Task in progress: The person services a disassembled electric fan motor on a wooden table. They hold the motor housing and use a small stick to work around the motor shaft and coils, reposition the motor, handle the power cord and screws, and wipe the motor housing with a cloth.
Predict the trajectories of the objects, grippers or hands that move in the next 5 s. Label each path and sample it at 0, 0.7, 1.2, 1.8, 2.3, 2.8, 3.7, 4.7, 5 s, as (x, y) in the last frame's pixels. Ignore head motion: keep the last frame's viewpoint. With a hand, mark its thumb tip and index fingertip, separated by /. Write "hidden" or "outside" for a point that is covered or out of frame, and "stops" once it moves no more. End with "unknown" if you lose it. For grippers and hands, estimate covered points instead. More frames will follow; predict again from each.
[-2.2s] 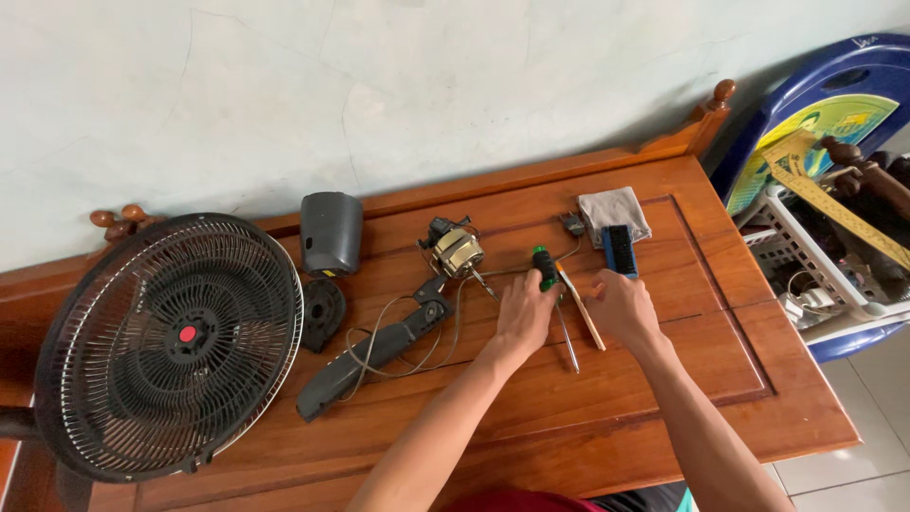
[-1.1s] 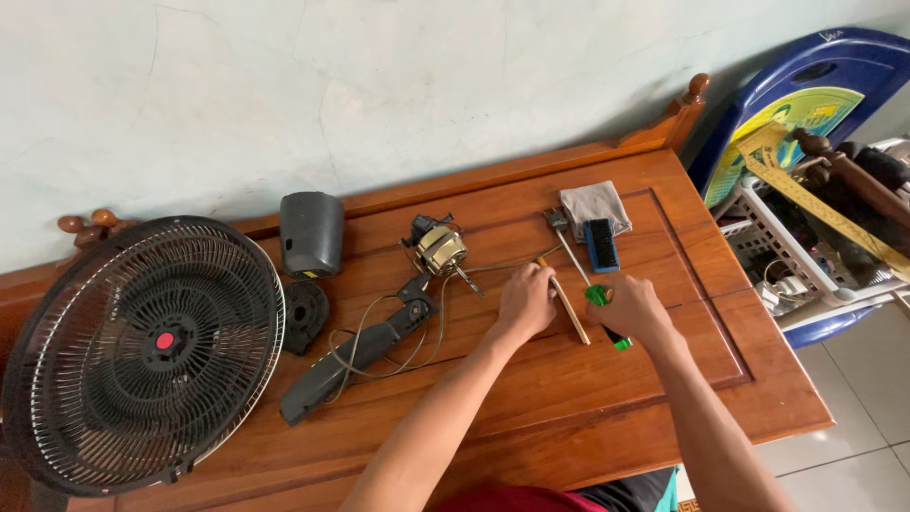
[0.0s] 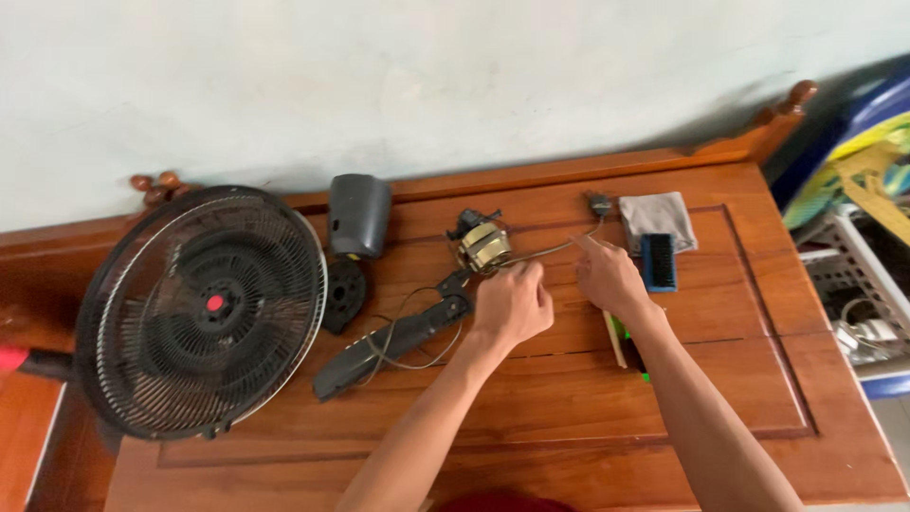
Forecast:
fan motor with dark neck housing: (483, 243) (483, 243) (489, 239) (493, 240) (492, 239) (497, 237) (547, 200) stops
grey power cord with plug: (441, 356) (499, 349) (454, 348) (434, 360) (436, 356) (435, 353) (446, 332) (502, 350) (497, 358)
left hand: (540, 289)/(533, 281) (470, 371)/(473, 364) (437, 320)/(423, 291) (412, 360)/(416, 295) (401, 359)/(362, 316) (375, 356)/(356, 319) (383, 353)/(388, 327) (497, 376)/(485, 312) (497, 323)/(496, 291)
right hand: (579, 263)/(573, 234) (567, 284)/(560, 274) (564, 242)/(540, 234) (439, 309)/(419, 314) (439, 339)/(434, 332) (429, 340)/(413, 302) (470, 278)/(448, 237) (562, 289)/(525, 274) (525, 306)/(505, 290)

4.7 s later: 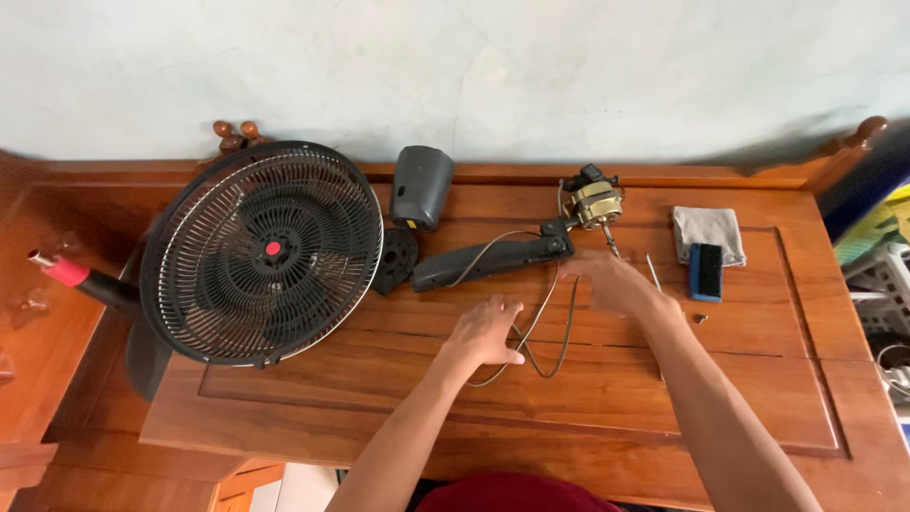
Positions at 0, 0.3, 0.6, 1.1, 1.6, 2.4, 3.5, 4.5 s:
grey power cord with plug: (530, 341) (525, 348) (522, 351) (535, 354) (494, 318) (493, 315) (497, 234) (499, 209)
left hand: (521, 365)/(517, 304) (528, 315)/(530, 285) (547, 289)/(520, 303) (541, 295)/(533, 310) (432, 232)/(438, 226) (470, 243)/(476, 253) (446, 197)/(454, 195) (466, 212)/(463, 212)
right hand: (598, 291)/(562, 272) (558, 302)/(540, 285) (537, 269)/(533, 238) (530, 252)/(533, 217) (538, 264)/(536, 229) (523, 271)/(519, 244) (558, 160)/(543, 134) (530, 220)/(534, 220)

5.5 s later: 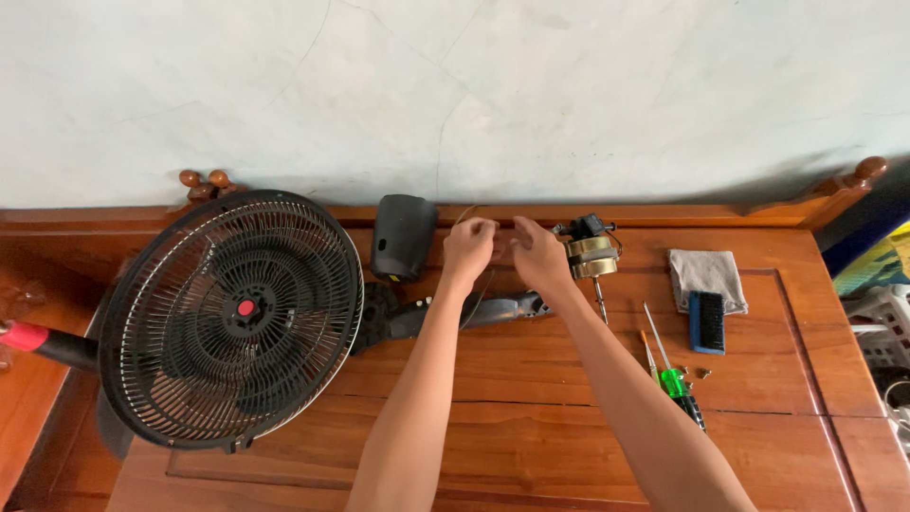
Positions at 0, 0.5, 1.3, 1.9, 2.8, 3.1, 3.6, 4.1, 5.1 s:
fan motor with dark neck housing: (590, 255) (590, 255) (590, 255) (590, 255) (587, 251) (576, 252) (571, 246) (580, 247) (567, 257)
grey cloth: (707, 277) (701, 265) (703, 228) (558, 302) (603, 297) (613, 257) (591, 264) (603, 260) (591, 259)
left hand: (489, 224)/(495, 230) (556, 274)/(546, 276) (548, 292)/(546, 283) (542, 284)/(545, 281) (564, 286)/(549, 252) (539, 312)/(525, 262) (556, 280)/(569, 242) (556, 284)/(567, 239) (547, 293)/(557, 248)
right hand: (515, 240)/(519, 216) (677, 262)/(678, 254) (724, 231)/(732, 223) (575, 275)/(583, 269) (600, 295)/(603, 298) (602, 282)/(606, 267) (572, 271)/(604, 243) (587, 258)/(610, 256) (583, 267)/(587, 249)

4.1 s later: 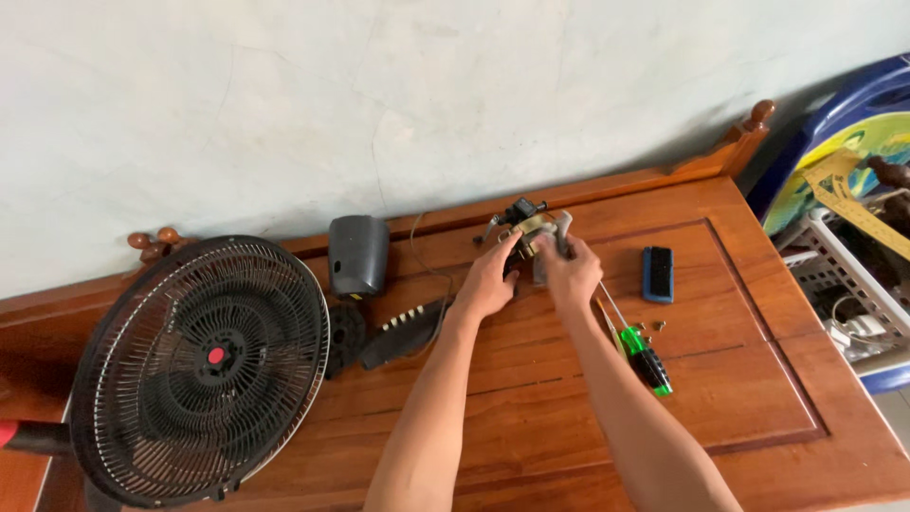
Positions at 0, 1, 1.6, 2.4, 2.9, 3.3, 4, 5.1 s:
fan motor with dark neck housing: (532, 233) (520, 245) (524, 242) (519, 240) (523, 243) (522, 245) (523, 248) (514, 240)
grey cloth: (553, 240) (540, 241) (525, 267) (528, 265) (528, 270) (527, 255) (559, 272) (547, 259)
left hand: (518, 273)/(519, 228) (512, 283)/(511, 238) (511, 285)/(497, 227) (515, 290)/(500, 259) (504, 291)/(497, 261) (503, 291)/(498, 260) (498, 292)/(492, 260) (490, 284)/(485, 254)
right hand: (542, 243)/(564, 237) (539, 251)/(539, 234) (531, 257)/(530, 242) (527, 254)/(536, 238) (529, 257)/(537, 243) (534, 245)/(542, 232) (557, 248)/(567, 244) (549, 252)/(556, 245)

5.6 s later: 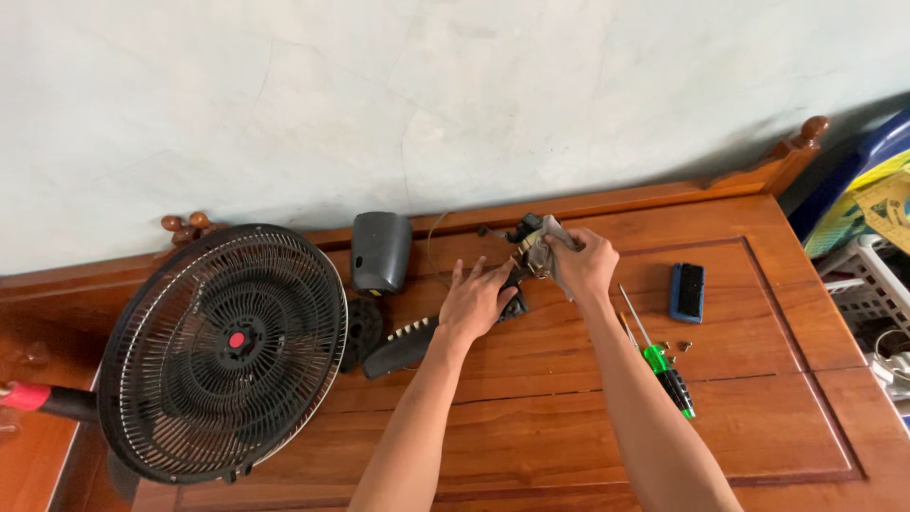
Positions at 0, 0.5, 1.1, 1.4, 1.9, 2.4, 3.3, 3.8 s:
grey cloth: (559, 247) (528, 254) (558, 231) (535, 258) (575, 248) (584, 232) (563, 268) (586, 253)
right hand: (549, 237)/(563, 235) (530, 251)/(544, 227) (568, 213)/(572, 208) (533, 237)/(531, 234) (590, 229)/(582, 219) (580, 225)/(590, 219) (567, 260)/(576, 250) (587, 239)/(601, 241)

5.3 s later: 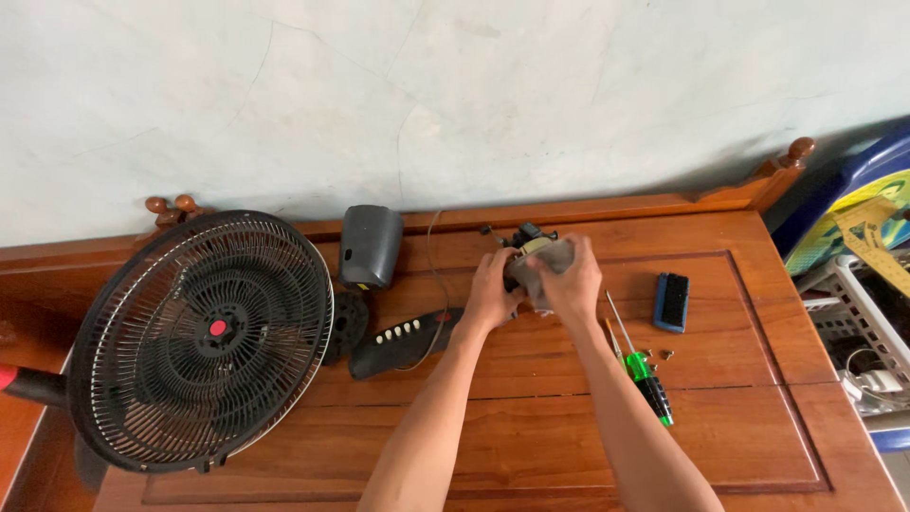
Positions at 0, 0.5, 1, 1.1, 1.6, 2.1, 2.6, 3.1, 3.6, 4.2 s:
fan motor with dark neck housing: (532, 256) (535, 256) (539, 256) (537, 256) (548, 282) (538, 293) (534, 294) (527, 301) (528, 295) (527, 288)
grey cloth: (545, 267) (569, 271) (624, 279) (627, 281) (608, 280) (572, 298) (544, 289) (546, 275) (535, 264) (539, 268)
left hand: (525, 291)/(516, 251) (531, 291)/(519, 252) (572, 283)/(582, 295) (570, 284)/(579, 297) (564, 307)/(568, 316) (534, 294)/(526, 307) (541, 276)/(524, 286) (538, 290)/(529, 286) (532, 290)/(531, 285) (537, 313)/(516, 258)
right hand: (533, 260)/(566, 243) (573, 247)/(589, 241) (626, 251)/(634, 257) (630, 253)/(639, 256) (605, 258)/(615, 253) (564, 283)/(591, 261) (544, 290)/(554, 274) (546, 279)/(552, 260) (540, 270)/(540, 253) (542, 269)/(541, 251)

